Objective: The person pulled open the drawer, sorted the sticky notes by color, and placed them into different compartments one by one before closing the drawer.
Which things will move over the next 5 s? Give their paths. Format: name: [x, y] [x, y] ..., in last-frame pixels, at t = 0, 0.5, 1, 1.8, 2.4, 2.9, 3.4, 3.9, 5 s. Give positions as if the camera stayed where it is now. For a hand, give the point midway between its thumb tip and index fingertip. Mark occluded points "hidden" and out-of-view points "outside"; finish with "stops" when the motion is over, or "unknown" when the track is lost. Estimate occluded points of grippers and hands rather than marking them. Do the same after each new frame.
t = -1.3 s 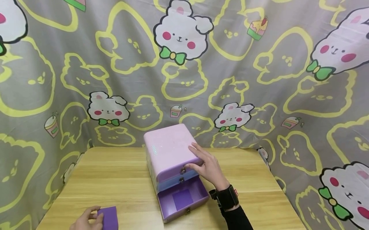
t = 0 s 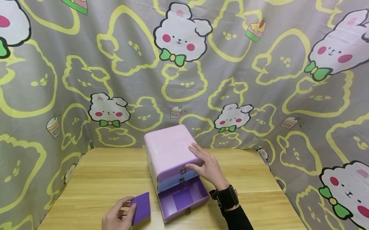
purple sticky note pad: [141, 208] [150, 204] [152, 205] [163, 204] [171, 199] [174, 196] [179, 195] [183, 194] [186, 193]
left hand: [134, 204] [143, 201] [145, 200] [158, 200] [165, 195] [169, 194] [173, 193] [178, 194] [183, 192]

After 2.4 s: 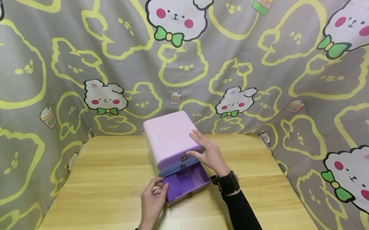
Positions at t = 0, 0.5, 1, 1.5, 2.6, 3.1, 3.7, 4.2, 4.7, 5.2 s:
purple sticky note pad: [172, 188] [175, 185] [180, 183] [184, 182] [187, 181] [188, 180] [189, 180] [190, 179] hidden hidden
left hand: [166, 184] [170, 183] [174, 181] [179, 183] [184, 180] [187, 183] [188, 182] [189, 182] [195, 186] [194, 188]

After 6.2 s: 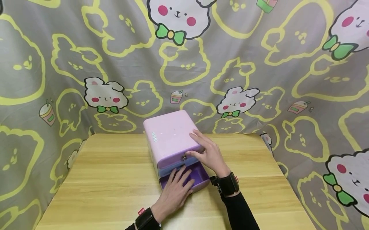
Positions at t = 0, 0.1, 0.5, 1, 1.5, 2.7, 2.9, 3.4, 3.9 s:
purple plastic drawer: [185, 181] [185, 179] [184, 177] [184, 176] [183, 174] [181, 172] stops
left hand: [193, 187] [191, 186] [189, 183] [189, 181] [189, 181] [188, 176] [187, 176] [186, 177] [183, 179]

